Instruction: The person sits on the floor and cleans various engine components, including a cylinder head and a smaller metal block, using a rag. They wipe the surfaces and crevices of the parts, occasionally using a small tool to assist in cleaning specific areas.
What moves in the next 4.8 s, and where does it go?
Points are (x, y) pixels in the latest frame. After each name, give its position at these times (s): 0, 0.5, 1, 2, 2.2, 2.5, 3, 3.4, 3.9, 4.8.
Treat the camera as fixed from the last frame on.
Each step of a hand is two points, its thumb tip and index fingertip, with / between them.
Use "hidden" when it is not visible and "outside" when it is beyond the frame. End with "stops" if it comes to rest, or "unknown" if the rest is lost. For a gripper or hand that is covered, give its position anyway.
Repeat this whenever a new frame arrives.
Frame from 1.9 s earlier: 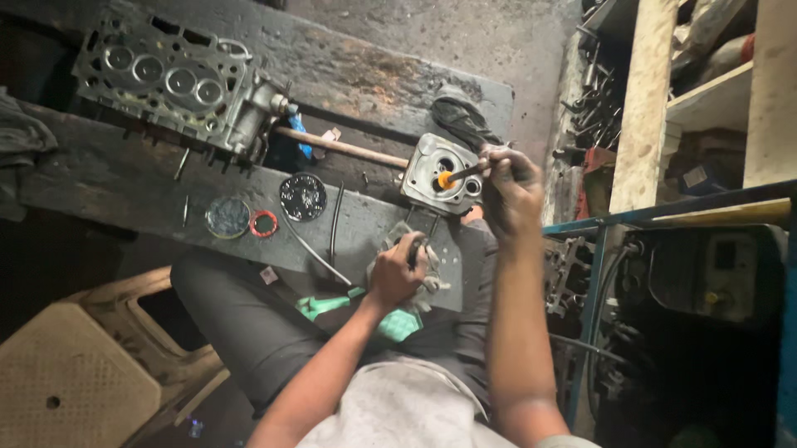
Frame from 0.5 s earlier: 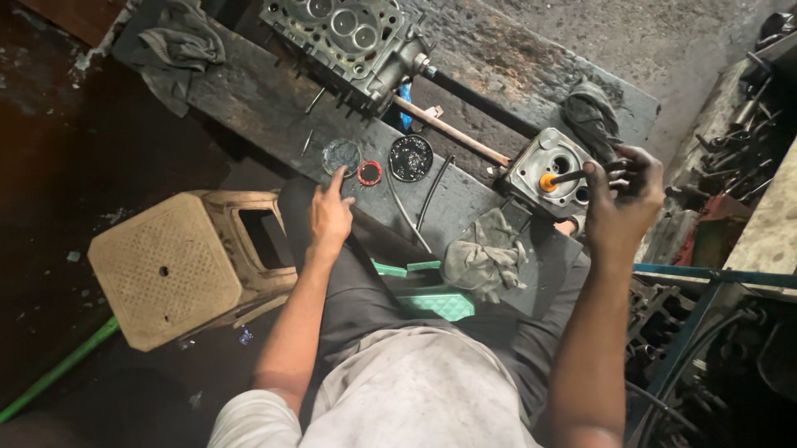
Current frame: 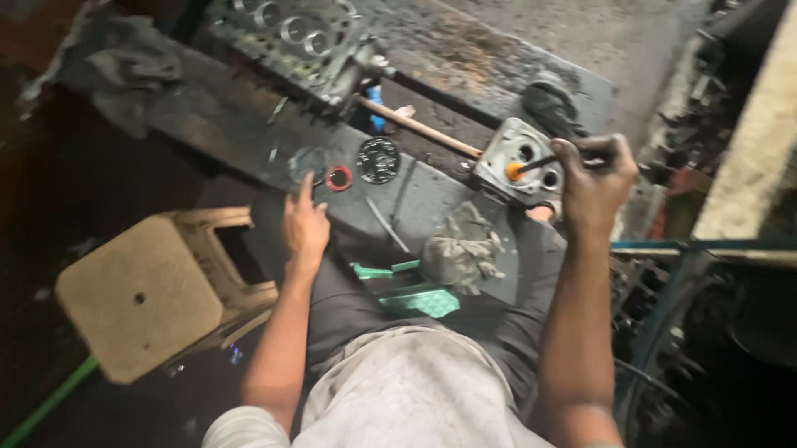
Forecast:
valve lapping stick with orange suction cup: (537, 164) (549, 166) (564, 162) (551, 166) (562, 163) (558, 160) (550, 169) (553, 169) (556, 163) (544, 164)
crumpled light grey-green rag: (463, 251) (463, 251) (463, 251) (463, 251) (463, 251) (463, 251) (471, 251) (473, 252) (483, 254) (483, 254)
left hand: (325, 204)/(309, 170) (482, 200)/(501, 161) (490, 196)/(507, 161) (500, 190)/(511, 162) (498, 189)/(511, 162) (489, 193)/(513, 161) (472, 262)/(472, 231) (462, 249)/(462, 241) (570, 184)/(555, 129) (587, 101)/(587, 71)
right hand: (561, 141)/(579, 148) (575, 152)/(574, 146) (622, 146)/(618, 136) (559, 151)/(574, 153) (587, 148)/(585, 138) (573, 150)/(576, 143) (553, 158)/(566, 156) (610, 104)/(587, 143) (654, 101)/(594, 115) (607, 139)/(596, 117)

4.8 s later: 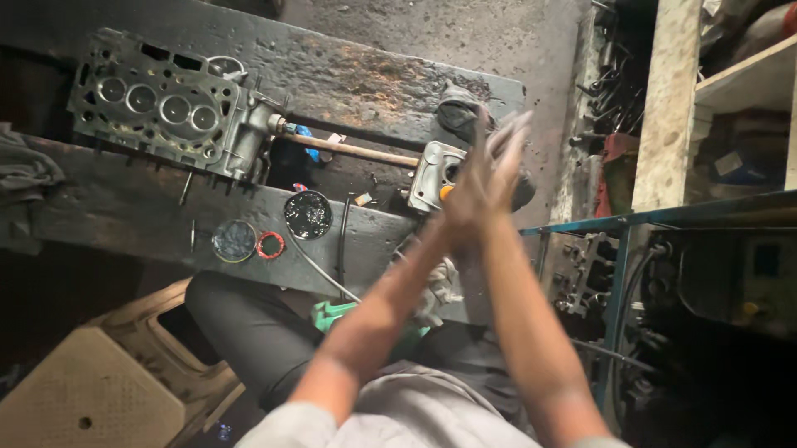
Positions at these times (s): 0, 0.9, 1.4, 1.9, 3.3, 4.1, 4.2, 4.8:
left hand: (473, 132)/(473, 90) (469, 134)/(456, 92) (452, 110)/(459, 81) (462, 126)/(452, 84) (494, 194)/(479, 143) (467, 132)/(465, 91) (491, 218)/(464, 156) (375, 181)/(376, 162)
right hand: (514, 149)/(502, 124) (504, 161)/(492, 143) (479, 182)/(463, 162) (467, 185)/(457, 163) (507, 142)/(489, 129) (478, 161)/(487, 138) (521, 120)/(520, 104) (518, 138)/(489, 162)

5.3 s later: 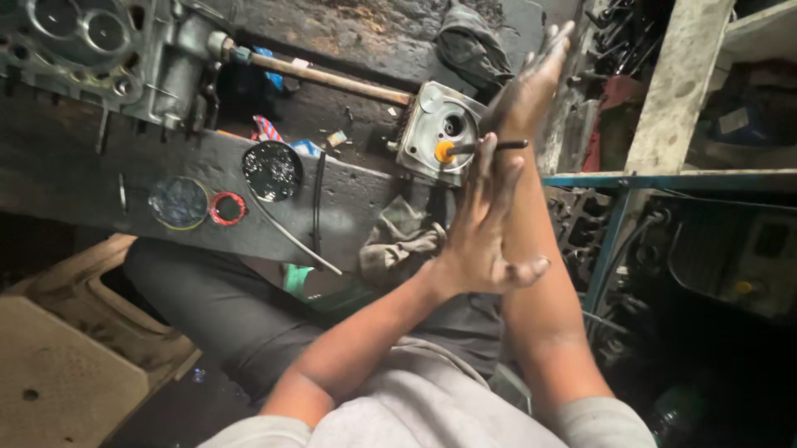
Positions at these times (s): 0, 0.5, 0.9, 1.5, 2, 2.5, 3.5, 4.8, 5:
valve lapping stick with orange suction cup: (479, 147) (481, 148) (473, 145) (474, 163) (476, 159) (464, 151) (498, 154) (502, 154) (772, 172)
crumpled light grey-green rag: (401, 239) (401, 239) (401, 239) (401, 239) (401, 239) (401, 239) (434, 287) (438, 288) (436, 279)
left hand: (537, 232)/(504, 143) (538, 163)/(494, 105) (526, 209)/(488, 134) (506, 55)/(500, 5) (504, 99)/(481, 26) (512, 132)/(494, 74) (439, 256)/(438, 238) (440, 246)/(438, 231) (465, 174)/(457, 155)
right hand: (549, 51)/(567, 23) (555, 76)/(551, 45) (554, 61)/(540, 38) (515, 113)/(516, 82) (496, 142)/(476, 116) (531, 109)/(527, 68) (523, 148)/(518, 145) (481, 169)/(493, 157) (712, 189)/(694, 181)

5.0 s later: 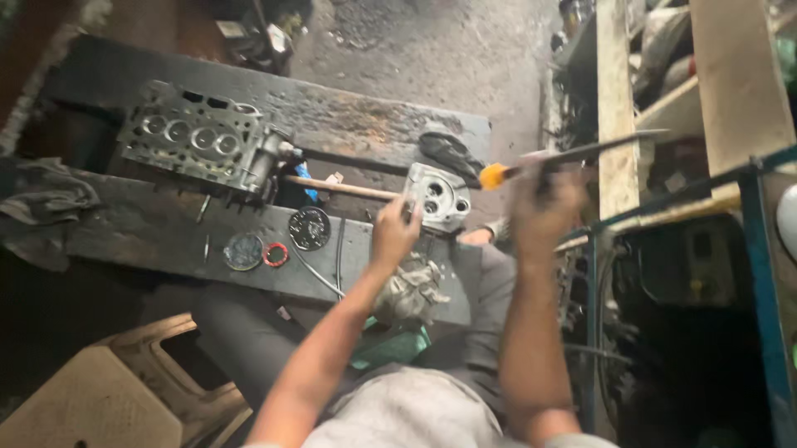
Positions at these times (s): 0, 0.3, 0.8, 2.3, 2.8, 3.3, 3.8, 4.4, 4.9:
valve lapping stick with orange suction cup: (567, 156) (655, 255) (668, 266) (475, 232) (398, 250) stops
dark grey rag: (451, 153) (430, 148) (484, 169) (399, 312) (366, 314) (382, 322) (405, 331) (410, 334) (406, 359)
steel engine valve: (467, 184) (544, 223) (558, 255) (399, 285) (333, 280) (264, 299) (332, 294) (325, 293) (408, 308)
left hand: (420, 206)/(413, 196) (470, 178)/(470, 171) (475, 162)/(459, 154) (389, 303)/(385, 299) (331, 316)/(341, 309) (276, 290)/(276, 277) (365, 323)/(375, 302) (337, 314)/(343, 309) (391, 295)/(393, 291)
right hand: (530, 162)/(527, 165) (625, 234)/(618, 232) (660, 258)/(637, 255) (439, 235)/(444, 241) (407, 279)/(392, 259) (432, 346)/(423, 339) (415, 329)/(401, 315) (435, 335)/(427, 315) (418, 325)/(405, 297)

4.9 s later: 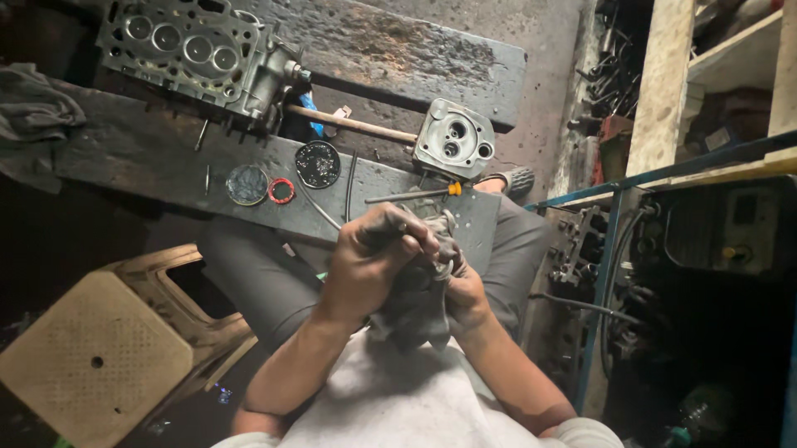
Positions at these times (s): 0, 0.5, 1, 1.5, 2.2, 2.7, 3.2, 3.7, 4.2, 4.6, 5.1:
dark grey rag: (415, 305) (429, 268) (419, 299) (418, 296) (415, 289) (466, 242) (516, 237) (507, 242) (468, 228) (437, 277) (414, 294)
steel engine valve: (430, 255) (438, 259) (435, 266) (435, 268) (415, 251) (382, 208) (378, 208) stops
steel engine valve: (438, 111) (438, 111) (438, 111) (438, 111) (438, 111) (438, 111) (438, 111) (438, 105) (449, 221) (420, 226) (366, 193)
left hand: (416, 239)/(419, 236) (421, 224)/(428, 217) (441, 241)/(421, 225) (422, 232)/(426, 221) (408, 215)/(417, 199) (388, 194)/(381, 180) (433, 154)/(428, 128) (445, 112)/(438, 77) (455, 234)/(443, 171) (420, 249)/(420, 212) (371, 214)/(365, 211)
right hand: (436, 273)/(424, 244) (454, 272)/(471, 247) (447, 273)/(438, 233) (438, 274)/(445, 251) (436, 264)/(426, 235) (517, 215)/(488, 210) (538, 215)/(511, 208) (519, 265)/(523, 239) (454, 239)/(460, 236) (446, 273)/(443, 251) (445, 281)/(431, 256)

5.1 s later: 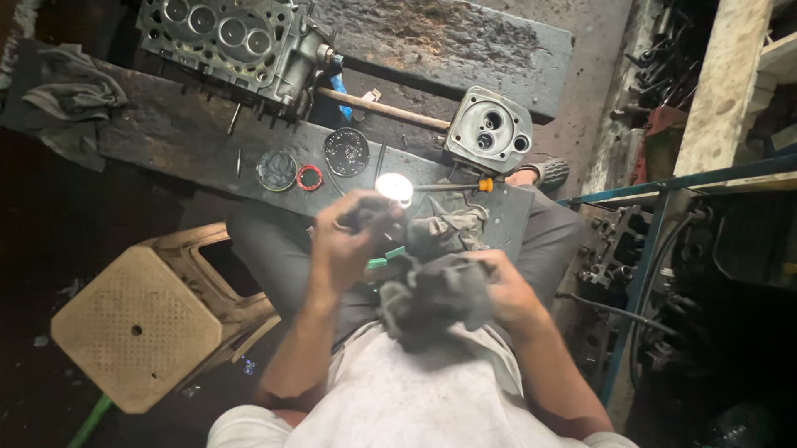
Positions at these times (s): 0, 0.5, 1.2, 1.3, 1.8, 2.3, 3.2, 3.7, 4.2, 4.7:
dark grey rag: (436, 296) (511, 276) (440, 263) (451, 254) (454, 261) (459, 266) (487, 141) (501, 142) (485, 138) (486, 138)
steel engine valve: (392, 193) (381, 207) (371, 202) (371, 202) (399, 224) (437, 244) (391, 219) (385, 215) stops
left hand: (396, 214)/(391, 210) (384, 209)/(379, 201) (416, 244)/(425, 220) (397, 219)/(399, 196) (389, 218)/(394, 214) (431, 230)/(432, 224) (385, 216)/(383, 202) (269, 222)/(263, 210) (220, 220)/(234, 213) (223, 214)/(232, 210)
right hand: (470, 286)/(456, 258) (557, 251)/(519, 238) (467, 283)/(448, 276) (483, 290)/(474, 283) (473, 257)/(461, 236) (466, 275)/(444, 231) (480, 153)/(492, 151) (493, 108)/(496, 126) (479, 148)/(496, 143) (472, 131)/(478, 135)

